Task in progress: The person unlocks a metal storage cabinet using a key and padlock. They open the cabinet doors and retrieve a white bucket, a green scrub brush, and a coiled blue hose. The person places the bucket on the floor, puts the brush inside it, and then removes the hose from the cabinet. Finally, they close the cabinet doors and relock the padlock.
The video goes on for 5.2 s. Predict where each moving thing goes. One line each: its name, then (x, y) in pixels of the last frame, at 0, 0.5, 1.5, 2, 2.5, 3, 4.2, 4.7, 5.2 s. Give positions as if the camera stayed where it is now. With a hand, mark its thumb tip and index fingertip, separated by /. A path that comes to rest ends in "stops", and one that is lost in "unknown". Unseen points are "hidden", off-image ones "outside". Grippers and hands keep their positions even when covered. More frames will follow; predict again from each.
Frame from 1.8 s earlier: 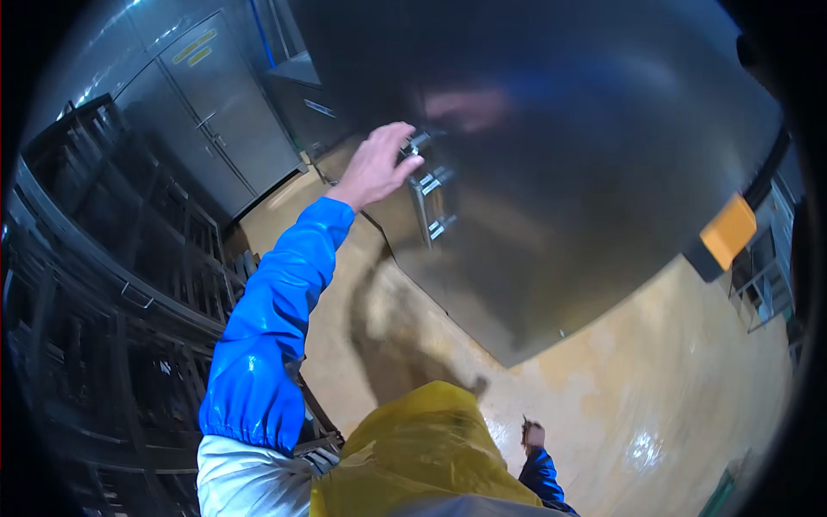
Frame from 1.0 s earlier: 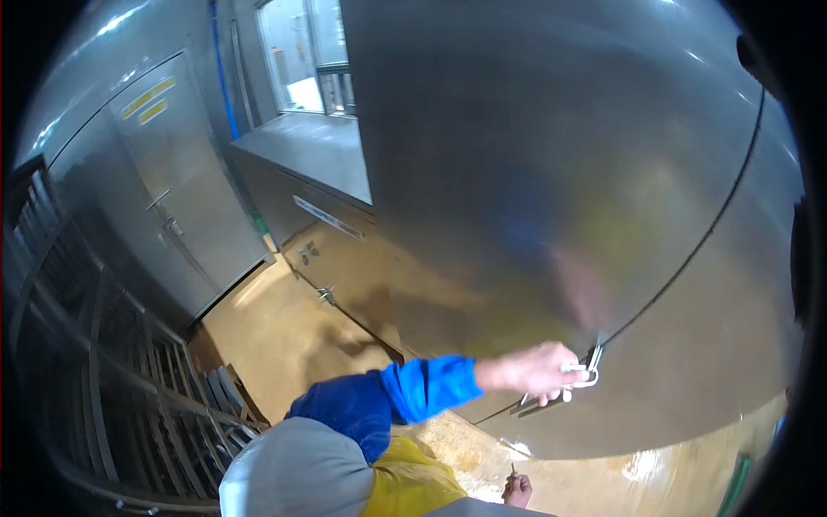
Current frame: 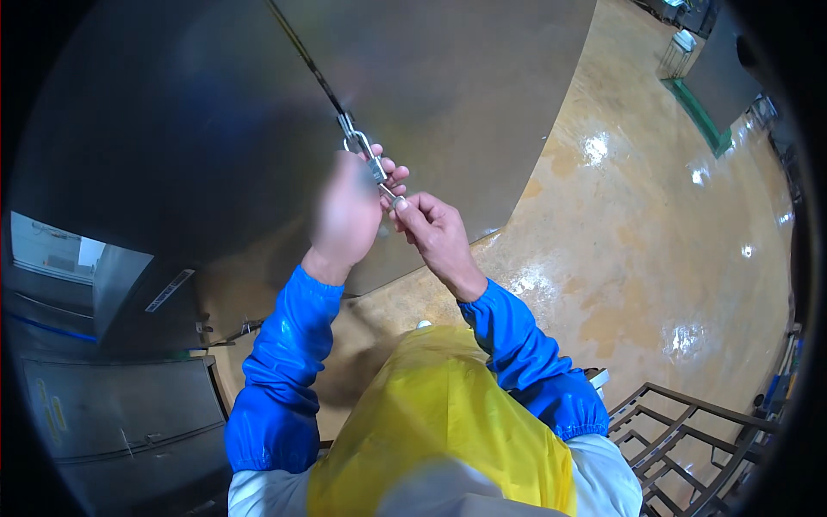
bunch of keys: (393, 198) (396, 233) (382, 196) (429, 239) (407, 231) (385, 240) (398, 227) (398, 240) (415, 229)
left hand: (341, 154)/(380, 148) (360, 161)/(388, 158) (353, 172)/(384, 170) (421, 262)/(412, 250) (378, 230)/(376, 229) (370, 232)/(368, 229) (357, 167)/(385, 178) (338, 187)/(350, 180) (408, 249)/(393, 231)
right hand: (402, 202)/(395, 216) (392, 185)/(385, 202) (380, 199)/(373, 212) (453, 202)/(426, 200) (447, 212)/(431, 206) (393, 248)/(395, 228) (386, 186)/(388, 215) (407, 199)/(385, 216) (436, 197)/(403, 203)

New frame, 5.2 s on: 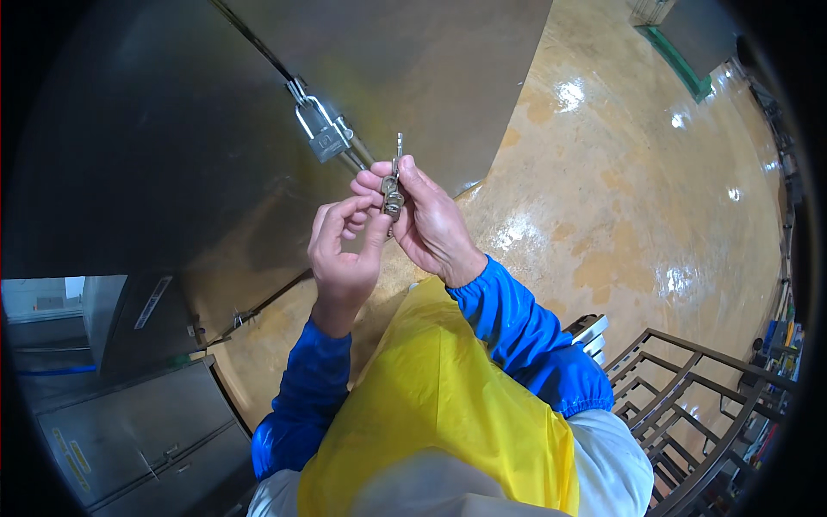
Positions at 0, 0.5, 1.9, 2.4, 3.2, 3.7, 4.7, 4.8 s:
silver long-shackle padlock: (328, 140) (328, 140) (335, 135) (332, 137) (325, 156) (272, 143) (337, 115) (352, 108)
bunch of keys: (392, 194) (401, 190) (349, 194) (354, 193) (364, 203) hidden hidden hidden
steel cabinet door with handle: (413, 71) (413, 71) (413, 71) (413, 71) (413, 71) (413, 71) (413, 71) outside
left hand: (387, 217)/(367, 200) (370, 202)/(365, 203) (321, 134)/(346, 137) (320, 136)/(349, 144) (339, 150)/(355, 154) (275, 152)/(266, 145) (323, 131)/(314, 124) (341, 125)/(331, 115)
right hand: (412, 156)/(375, 167) (434, 156)/(414, 144) (349, 151)/(339, 169) (355, 146)/(337, 168) (388, 168)/(384, 194) (306, 101)/(323, 132) (383, 73)/(376, 96) (418, 64)/(402, 85)

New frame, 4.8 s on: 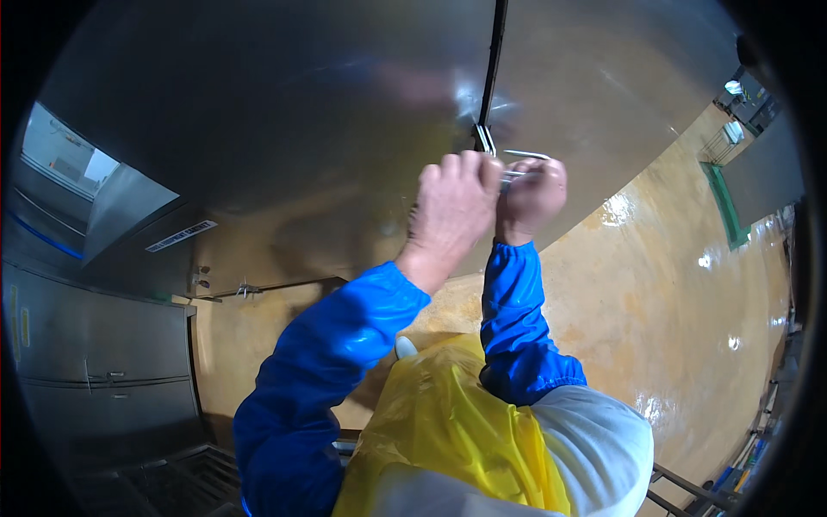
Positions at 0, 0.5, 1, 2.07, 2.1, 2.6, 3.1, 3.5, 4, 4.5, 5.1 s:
silver long-shackle padlock: (505, 174) (419, 220) (444, 200) hidden hidden hidden (403, 325) (464, 318) (461, 273) (464, 217) (500, 208)
bunch of keys: hidden hidden (450, 244) hidden hidden hidden hidden hidden hidden hidden (515, 224)
steel cabinet door: (310, 136) (310, 136) (314, 162) (195, 334) (197, 334) (180, 305) stops
steel cabinet door with handle: (594, 103) (579, 156) (659, 296) (660, 270) (661, 269) (681, 260) stops
stack of white buckets: hidden hidden (525, 184) (525, 184) (525, 184) (525, 184) (525, 184) (525, 184) (525, 184) (525, 184) (528, 156)
left hand: (482, 181)/(480, 169) (421, 229)/(425, 219) (433, 203)/(443, 189) (231, 420)/(227, 409) (228, 419)/(227, 410) (302, 427)/(309, 430) (396, 327)/(402, 331) (461, 323)/(465, 322) (475, 283)/(467, 274) (475, 214)/(474, 213) (478, 172)/(504, 189)
right hand: (559, 161)/(539, 172) (529, 252)/(504, 228) (662, 372)/(640, 348) (723, 331)/(711, 314) (723, 331)/(709, 314) (567, 399)/(543, 400) (557, 374)/(540, 379) (556, 365)/(540, 371) (579, 332)/(558, 336) (607, 210)/(590, 212) (584, 167)/(595, 144)

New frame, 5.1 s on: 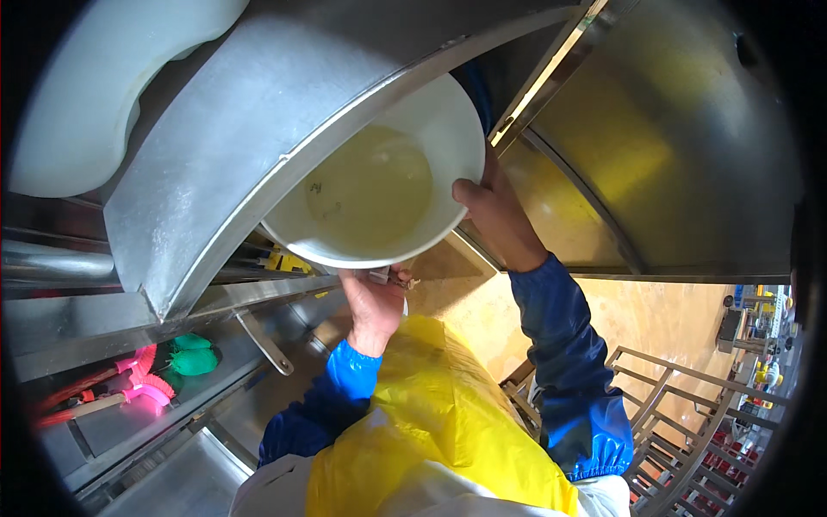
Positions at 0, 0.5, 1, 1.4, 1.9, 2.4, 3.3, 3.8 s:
silver long-shackle padlock: (380, 274) (358, 262) (355, 289) (403, 341) (396, 348) (404, 350) (408, 344) (402, 342)
bunch of keys: (406, 282) (385, 271) hidden hidden hidden hidden hidden hidden
white plastic bucket: (387, 220) (387, 220) (387, 220) (387, 220) (383, 225) (439, 284) (469, 296) (469, 296)
stack of white buckets: (381, 181) (360, 172) (348, 153) stops
left hand: (334, 251)/(373, 244) (313, 237)/(357, 234) (367, 288)/(368, 275) (407, 338)/(400, 331) (400, 347)/(393, 343) (409, 347)/(403, 342) (417, 341)/(410, 342) (414, 332)/(411, 334)
right hand: (457, 185)/(460, 131) (427, 154)/(433, 105) (515, 188)/(481, 191) (424, 248)/(417, 262) (398, 243)/(397, 237) (469, 307)/(470, 297) (489, 328)/(487, 330) (521, 317)/(515, 315)

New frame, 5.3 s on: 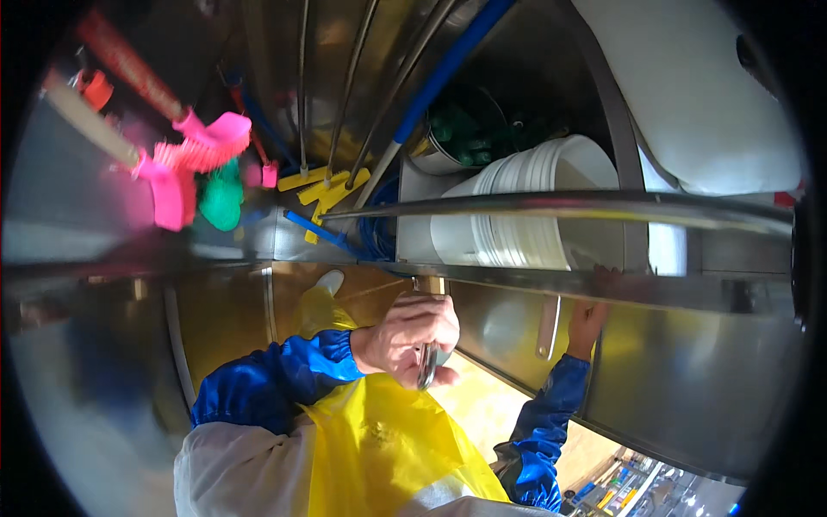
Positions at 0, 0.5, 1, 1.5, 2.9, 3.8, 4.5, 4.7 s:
silver long-shackle padlock: (428, 362) (376, 169) hidden hidden (303, 75) (320, 119) (333, 127) (336, 127)
green scrub brush: hidden hidden hidden hidden (365, 167) (363, 215) (360, 218) (355, 220)
left hand: (458, 378)/(442, 347) (414, 153)/(409, 154) (545, 116)/(534, 110) (555, 132)/(547, 126) (346, 80)/(346, 67) (337, 106)/(381, 101) (334, 107)/(383, 119) (342, 107)/(385, 124)
right hand: (581, 291)/(597, 277) (556, 271)/(566, 277) (559, 269)/(574, 265) (556, 272)/(572, 268) (446, 426)/(460, 384) (386, 233)/(389, 198) (386, 240)/(392, 207) (386, 245)/(390, 215)

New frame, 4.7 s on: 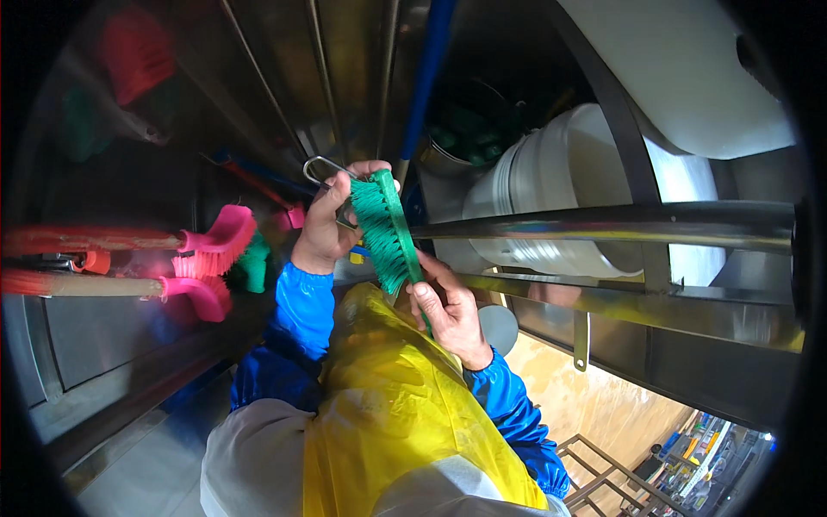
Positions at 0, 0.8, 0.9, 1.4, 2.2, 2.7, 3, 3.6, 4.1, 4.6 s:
silver long-shackle padlock: (333, 187) (341, 232) (342, 237) (347, 260) (477, 339) (465, 348) (485, 370) (492, 372) (469, 362) (476, 353)
green scrub brush: (392, 239) (475, 357) (474, 354) (473, 314) stops
coiled blue hose: hidden hidden hidden (460, 248) (460, 248) (460, 248) (460, 248) (460, 248) (460, 248) (440, 228)
left hand: (330, 169)/(382, 165) (325, 149)/(337, 147) (324, 149)/(333, 151) (340, 224)/(343, 230) (486, 343)/(481, 341) (478, 353)/(471, 353) (497, 351)/(492, 359) (493, 341)/(486, 317) (442, 275)/(432, 265) (420, 241)/(410, 233)
right hand: (416, 288)/(414, 254) (494, 372)/(494, 370) (499, 368)/(501, 367) (476, 409)/(473, 411) (516, 357)/(509, 351) (511, 368)/(501, 362) (510, 372)/(497, 359) (496, 364)/(489, 356) (470, 355)/(464, 354) (476, 347)/(469, 348)

